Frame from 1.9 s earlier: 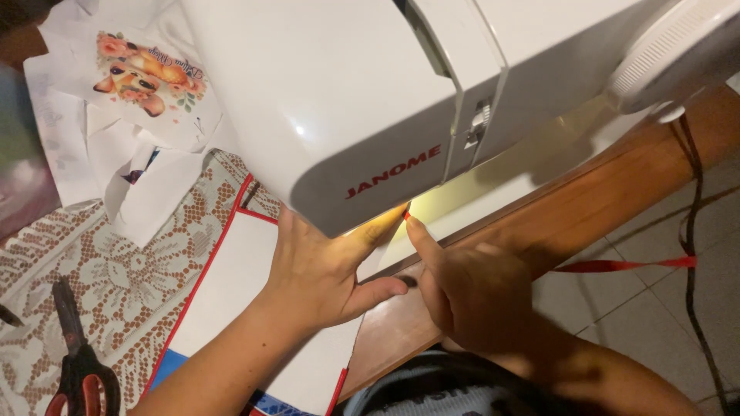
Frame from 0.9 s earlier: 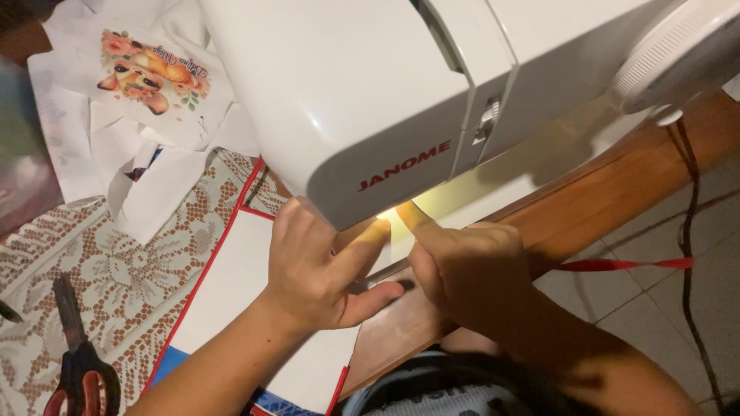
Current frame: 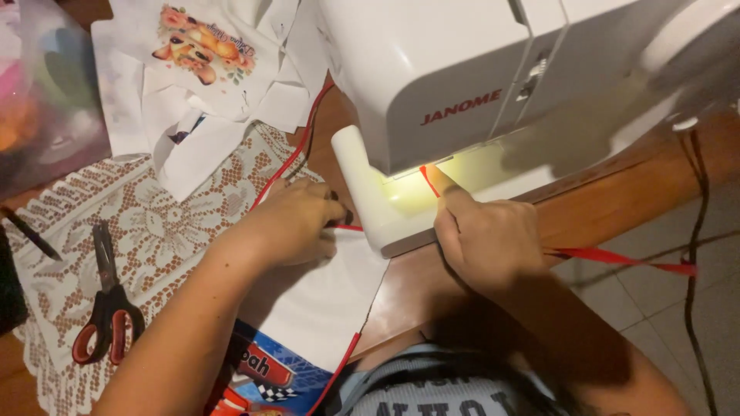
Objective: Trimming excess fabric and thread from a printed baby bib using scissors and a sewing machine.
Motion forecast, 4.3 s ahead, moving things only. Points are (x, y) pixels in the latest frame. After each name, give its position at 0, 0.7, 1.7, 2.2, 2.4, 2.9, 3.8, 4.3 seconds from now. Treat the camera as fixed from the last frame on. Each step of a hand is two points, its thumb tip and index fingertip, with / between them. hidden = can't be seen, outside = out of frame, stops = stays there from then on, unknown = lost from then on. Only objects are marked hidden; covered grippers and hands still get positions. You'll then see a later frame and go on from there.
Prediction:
white baby bib with red car print: (318, 295) (390, 282) (368, 274) (365, 277) (367, 278) (369, 278) (386, 290) (390, 295)
red binding ribbon: (584, 254) (580, 275) (546, 250) (536, 247) (540, 245) (548, 248) (580, 255) (583, 255)
left hand: (332, 251)/(337, 224) (382, 197)/(386, 197) (422, 235)/(402, 208) (406, 243)/(420, 215) (409, 242)/(419, 210) (405, 232)/(415, 210) (428, 256)/(418, 211) (428, 253)/(421, 205)
right hand: (445, 208)/(464, 227) (446, 209)/(438, 186) (457, 210)/(447, 181) (438, 212)/(430, 223) (442, 211)/(432, 202) (443, 214)/(437, 201) (431, 247)/(426, 208) (437, 256)/(429, 209)

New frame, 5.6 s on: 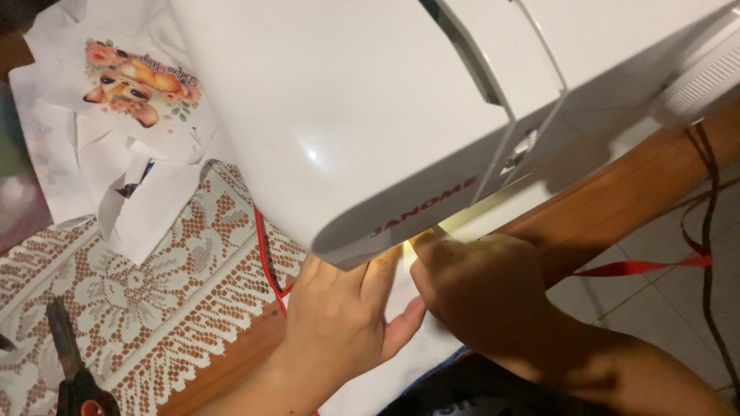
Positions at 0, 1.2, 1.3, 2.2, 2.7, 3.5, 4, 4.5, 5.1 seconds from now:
white baby bib with red car print: (387, 341) (387, 328) (389, 328) (402, 316) (401, 309) (401, 311) (402, 310) (397, 316) (387, 314)
red binding ribbon: (604, 270) (598, 269) (600, 268) (517, 258) (517, 258) (517, 258) (517, 258) (593, 271) (584, 275)
left hand: (421, 294)/(397, 239) (443, 320)/(416, 237) (441, 318)/(417, 238) (449, 335)/(418, 234) (448, 319)/(418, 226) (453, 323)/(422, 236) (450, 321)/(424, 240) (449, 319)/(426, 229) (440, 326)/(419, 244)
right hand: (447, 250)/(450, 276) (450, 268)/(425, 224) (439, 274)/(425, 223) (599, 178)/(684, 124) (604, 180)/(682, 129) (601, 186)/(670, 129) (605, 180)/(688, 128) (447, 268)/(449, 233) (443, 264)/(451, 264)

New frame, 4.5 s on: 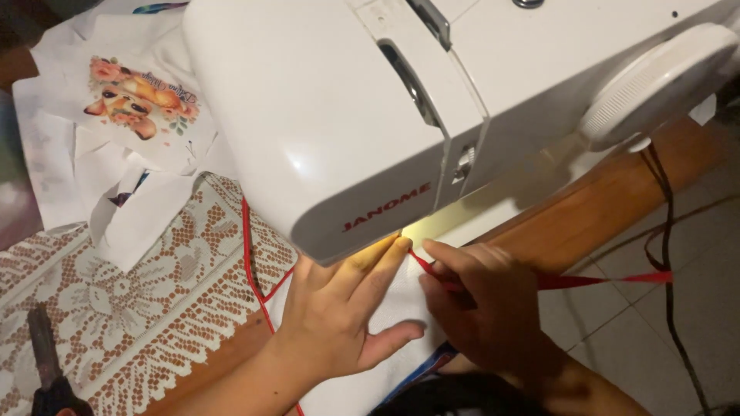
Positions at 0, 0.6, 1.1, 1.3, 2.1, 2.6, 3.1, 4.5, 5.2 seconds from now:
white baby bib with red car print: (376, 324) (368, 323) (364, 331) (364, 330) (377, 329) (377, 328) (368, 323) (352, 330) (364, 327)
red binding ribbon: (553, 282) (547, 287) (539, 294) (535, 294) (566, 292) (571, 289) (568, 284) (557, 286) (573, 284)
left hand: (425, 327)/(404, 242) (416, 334)/(399, 256) (415, 336)/(396, 257) (417, 336)/(398, 251) (422, 358)/(405, 256) (423, 354)/(400, 252) (416, 345)/(393, 242) (408, 321)/(390, 249) (417, 344)/(401, 255)
right hand: (425, 280)/(427, 247) (422, 276)/(429, 277) (429, 270)/(414, 252) (429, 270)/(409, 251) (437, 290)/(418, 254) (435, 283)/(406, 244) (434, 280)/(403, 241) (420, 276)/(407, 240) (429, 281)/(407, 242)

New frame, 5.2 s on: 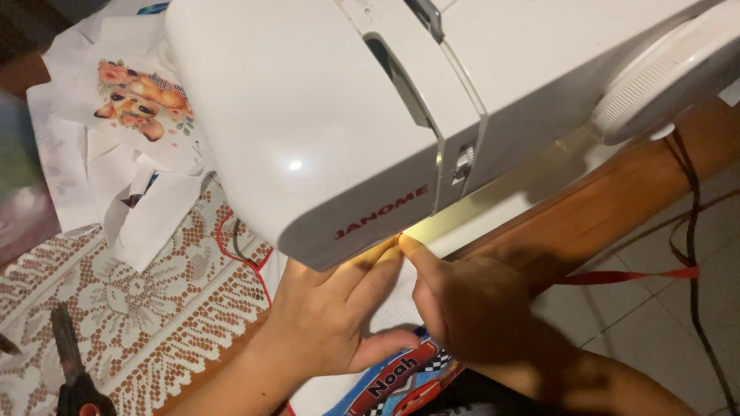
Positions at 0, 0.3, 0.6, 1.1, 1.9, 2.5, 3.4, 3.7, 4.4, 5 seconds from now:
white baby bib with red car print: (368, 324) (368, 321) (358, 318) (352, 320) (332, 318) (327, 308) stops
black and red scissors: (72, 370) (72, 370) (72, 370) (72, 370) (63, 382) (61, 386) (485, 415) (666, 225) (584, 193) (491, 198)
red binding ribbon: (584, 278) (584, 278) (582, 275) (586, 280) (575, 305) (435, 261) (435, 261) (529, 301) (533, 297) (525, 293)
left hand: (418, 343)/(403, 252) (417, 339)/(400, 246) (396, 294)/(351, 267) (382, 278)/(364, 222) (146, 244)/(122, 221) (79, 359)/(60, 372) outside (435, 287)/(425, 253) (426, 286)/(446, 269) (433, 265)/(429, 285)
right hand: (434, 277)/(412, 237) (436, 280)/(408, 234) (427, 269)/(404, 230) (421, 257)/(412, 241) (444, 265)/(431, 228) (474, 309)/(461, 285) (482, 396)/(477, 405) (642, 258)/(673, 225) (643, 190)/(650, 155) (573, 149)/(534, 137)

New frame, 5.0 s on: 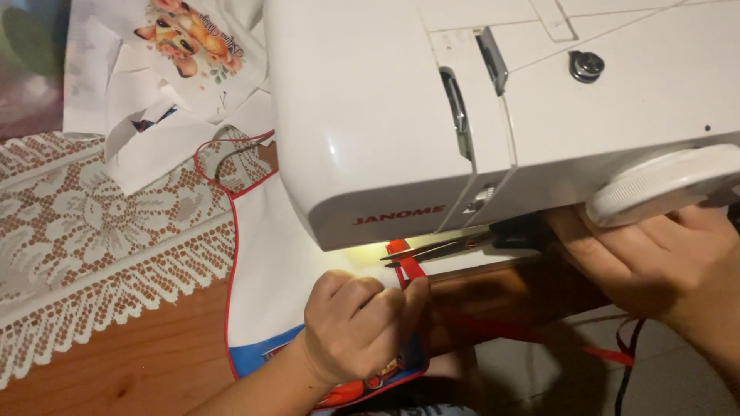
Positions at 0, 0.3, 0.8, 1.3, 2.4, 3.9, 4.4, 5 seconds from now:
white baby bib with red car print: (301, 283) (301, 283) (301, 283) (301, 283) (318, 297) (333, 298) (338, 300) (323, 300)
black and red scissors: (491, 238) (495, 236) (348, 345) (98, 240) (105, 272) stops
red binding ribbon: (497, 329) (508, 343) (587, 360) (587, 360) (587, 360) hidden hidden hidden
left hand: (421, 280)/(413, 296) (429, 310)/(438, 295) (347, 358)/(382, 331) (102, 247)/(108, 253) (375, 292)/(383, 258) (373, 306)/(379, 253) (376, 306)/(379, 253) (366, 302)/(355, 264)
right hand: (574, 220)/(544, 198) (577, 218)/(545, 202) (399, 376)/(408, 346) (417, 350)/(412, 340) (407, 249)/(405, 234) (403, 265)/(400, 270) (405, 258)/(406, 278) (413, 276)/(409, 289)

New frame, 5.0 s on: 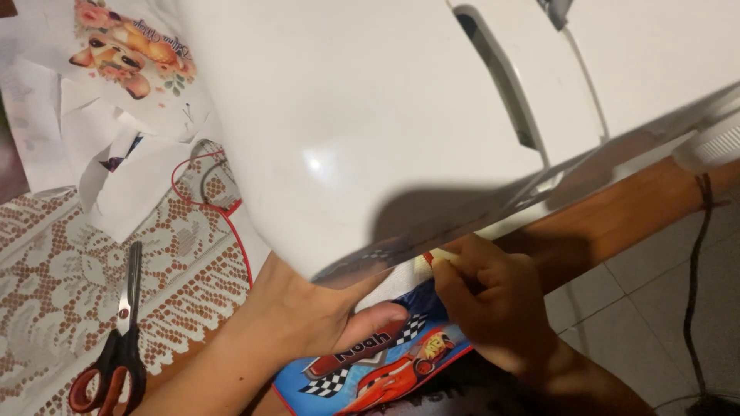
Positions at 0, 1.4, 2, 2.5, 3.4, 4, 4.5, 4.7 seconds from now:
white baby bib with red car print: (353, 312) (364, 313) (361, 313) (357, 313) (352, 298) stops
left hand: (400, 311)/(377, 269) (405, 312)/(405, 243) (396, 306)/(401, 226) (394, 309)/(384, 237) (422, 322)/(419, 238) (424, 328)/(419, 240) (417, 325)/(405, 238) (424, 336)/(410, 238)
right hand: (443, 263)/(441, 276) (439, 282)/(425, 249) (440, 267)/(434, 265) (433, 260)/(450, 279) (538, 253)/(526, 220) (613, 194)/(717, 155) (613, 199)/(688, 155) (615, 199)/(665, 160)

